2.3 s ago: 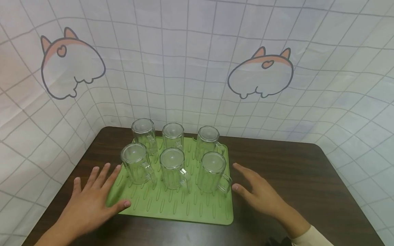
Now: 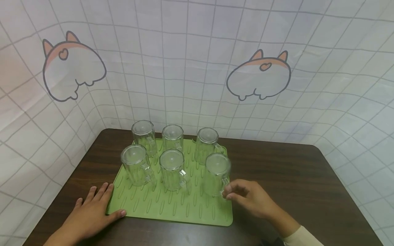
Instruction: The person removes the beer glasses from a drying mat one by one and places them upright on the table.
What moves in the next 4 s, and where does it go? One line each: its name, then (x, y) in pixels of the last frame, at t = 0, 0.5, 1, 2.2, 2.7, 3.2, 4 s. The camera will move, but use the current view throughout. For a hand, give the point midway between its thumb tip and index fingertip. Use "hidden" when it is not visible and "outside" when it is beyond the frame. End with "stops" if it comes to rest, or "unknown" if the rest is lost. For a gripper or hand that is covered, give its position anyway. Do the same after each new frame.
clear beer glass with handle: (217, 175) (224, 173) (227, 169) (228, 168) (227, 166) (226, 166) (223, 167)
left hand: (122, 193) (123, 194) (122, 195) (148, 175) (165, 166) (179, 162) (208, 162)
right hand: (225, 192) (232, 191) (234, 189) (234, 189) (234, 187) (230, 187) (227, 188)

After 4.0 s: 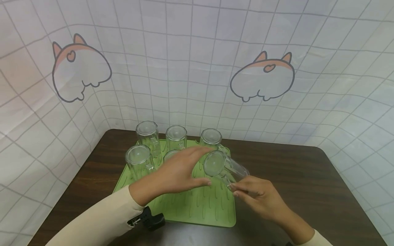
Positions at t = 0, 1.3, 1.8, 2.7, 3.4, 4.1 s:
clear beer glass with handle: (226, 169) (224, 171) (224, 164) (225, 157) (229, 155) (229, 155)
right hand: (230, 190) (228, 189) (240, 175) (243, 173) (244, 170) (243, 170)

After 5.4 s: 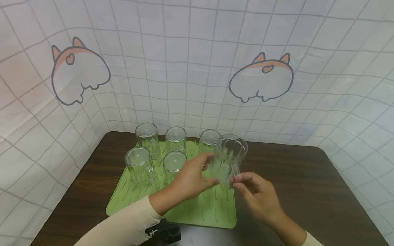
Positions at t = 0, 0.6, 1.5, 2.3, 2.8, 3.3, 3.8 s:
clear beer glass with handle: (228, 159) (244, 159) (269, 156) (288, 155) (297, 155) (305, 155) (315, 157)
left hand: (215, 165) (208, 171) (172, 185) (139, 196) (131, 196) (129, 197) (127, 196)
right hand: (233, 181) (248, 182) (274, 175) (293, 171) (300, 170) (308, 169) (316, 171)

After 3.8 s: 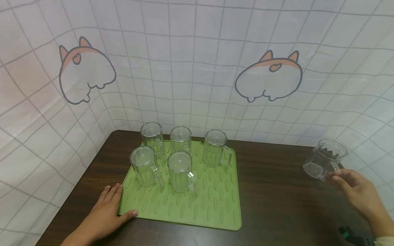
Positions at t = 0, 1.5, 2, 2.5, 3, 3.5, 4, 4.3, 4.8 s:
right hand: (325, 174) (342, 171) (333, 158) (285, 154) (248, 157) (224, 166) (205, 175) (198, 179) (193, 182)

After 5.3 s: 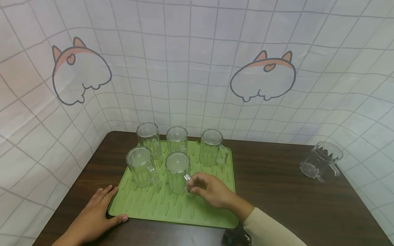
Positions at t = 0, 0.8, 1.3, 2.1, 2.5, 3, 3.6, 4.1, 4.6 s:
clear beer glass with handle: (179, 173) (190, 173) (202, 170) (213, 166) (215, 167) stops
left hand: (126, 199) (126, 199) (127, 199) (126, 199) (130, 198) (138, 196) (159, 189) (175, 181) (185, 172)
right hand: (190, 186) (201, 187) (212, 186) (220, 184) stops

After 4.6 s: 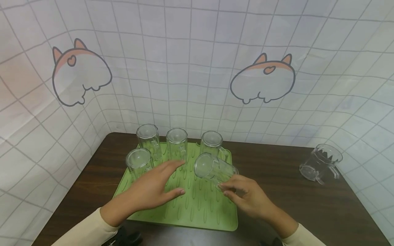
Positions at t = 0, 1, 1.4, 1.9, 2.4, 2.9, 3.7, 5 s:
clear beer glass with handle: (215, 169) (213, 171) (214, 172) (212, 172) (211, 165) (209, 161) (211, 160) (212, 162)
left hand: (185, 174) (199, 167) (202, 167) (203, 168) (199, 164) (195, 159) (196, 161) (200, 168)
right hand: (220, 188) (217, 190) (217, 191) (216, 191) (222, 180) (228, 173) stops

